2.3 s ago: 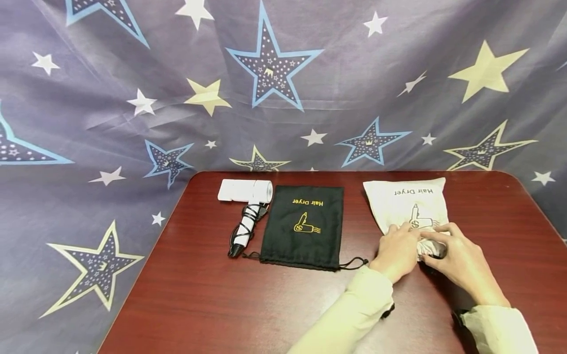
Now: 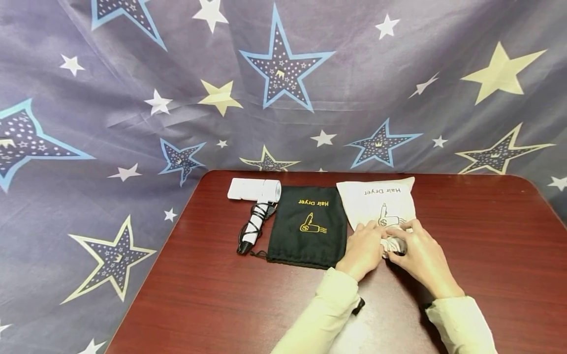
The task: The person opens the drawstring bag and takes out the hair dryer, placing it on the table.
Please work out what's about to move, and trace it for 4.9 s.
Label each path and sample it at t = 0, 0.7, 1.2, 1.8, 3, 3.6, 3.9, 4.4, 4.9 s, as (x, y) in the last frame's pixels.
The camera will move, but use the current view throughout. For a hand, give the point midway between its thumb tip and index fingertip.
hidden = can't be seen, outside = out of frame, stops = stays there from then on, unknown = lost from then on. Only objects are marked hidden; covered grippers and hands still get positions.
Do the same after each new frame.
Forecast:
right hand: (380, 241) (378, 241) (378, 241) (384, 245) (389, 243) stops

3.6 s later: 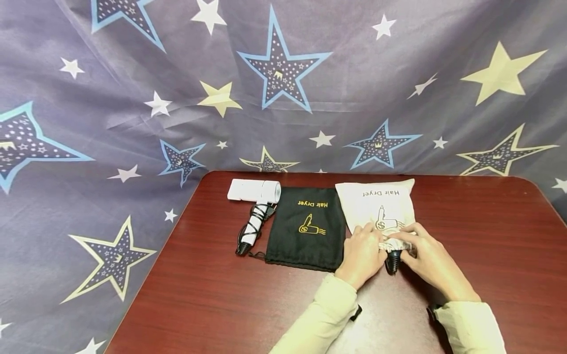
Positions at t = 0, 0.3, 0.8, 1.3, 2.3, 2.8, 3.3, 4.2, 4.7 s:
left hand: (373, 245) (372, 245) (371, 245) (370, 244) (367, 242) (364, 242) (363, 242) stops
right hand: (387, 244) (388, 243) (391, 243) (389, 242) (396, 240) (397, 240) (399, 240) (402, 239) (405, 241)

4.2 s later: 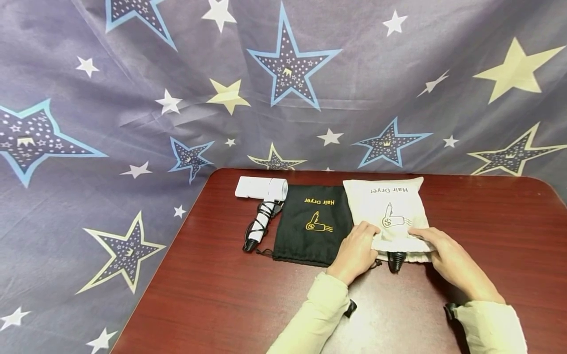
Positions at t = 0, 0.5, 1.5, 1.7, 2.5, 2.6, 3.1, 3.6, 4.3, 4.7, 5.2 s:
dark green hair dryer: (396, 262) (396, 262) (396, 262) (396, 262) (396, 262) (396, 262) (396, 262) (396, 262) (413, 268) stops
left hand: (367, 239) (367, 239) (366, 239) (366, 239) (366, 238) (366, 238) (372, 241) (374, 245) (385, 252) (380, 233) (366, 198)
right hand: (411, 239) (413, 241) (419, 242) (420, 242) (421, 243) (422, 245) (427, 247) (423, 248) (405, 240) stops

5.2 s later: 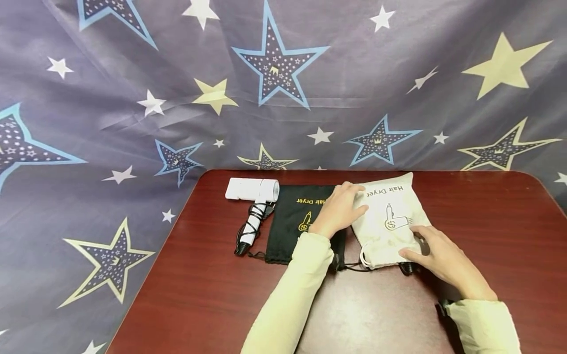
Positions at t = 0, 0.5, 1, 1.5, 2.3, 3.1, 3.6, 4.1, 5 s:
dark green hair dryer: (408, 268) (408, 267) (413, 267) (418, 266) (427, 262) hidden hidden hidden hidden
left hand: (358, 197) (356, 190) (353, 191) (351, 195) (350, 199) (347, 206) (344, 213) (344, 219) (347, 232)
right hand: (396, 239) (395, 239) (399, 238) (399, 237) (406, 234) (407, 231) (406, 229) (405, 224) (402, 220)

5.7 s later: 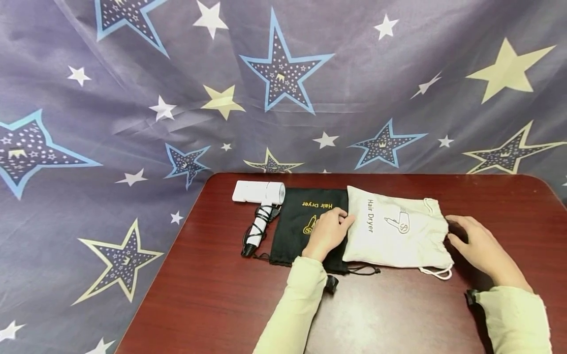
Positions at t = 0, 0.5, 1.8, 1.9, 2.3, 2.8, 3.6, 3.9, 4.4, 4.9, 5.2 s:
dark green hair dryer: hidden (446, 232) (454, 231) (456, 229) (457, 230) (459, 229) (462, 229) (464, 229) stops
right hand: (436, 225) (426, 227) (435, 225) (437, 226) (437, 227) (439, 225) (446, 225) (450, 225) (463, 228) (461, 228) (468, 229)

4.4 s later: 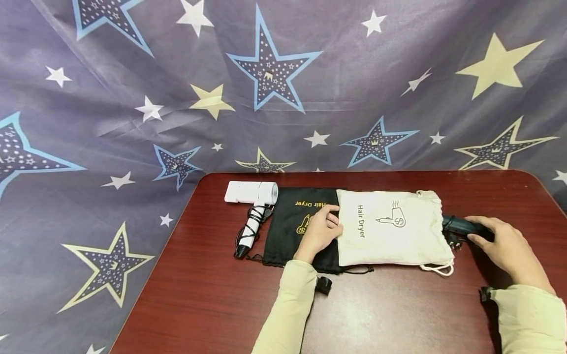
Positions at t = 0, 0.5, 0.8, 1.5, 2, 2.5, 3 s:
right hand: (455, 225) (453, 226) (460, 227) (456, 222) (470, 227) (485, 231) (472, 224)

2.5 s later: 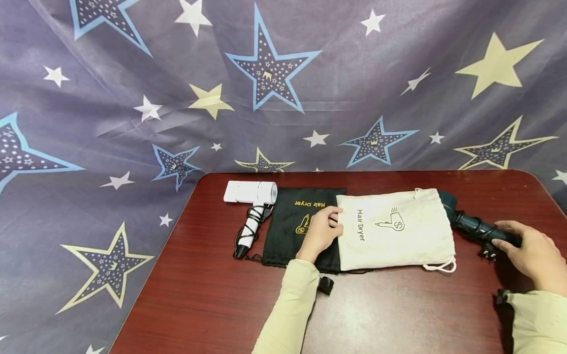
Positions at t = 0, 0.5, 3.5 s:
dark green hair dryer: (463, 221) (460, 218) (502, 208)
left hand: (334, 218) (338, 216) (368, 249)
right hand: (484, 231) (471, 224) (508, 233)

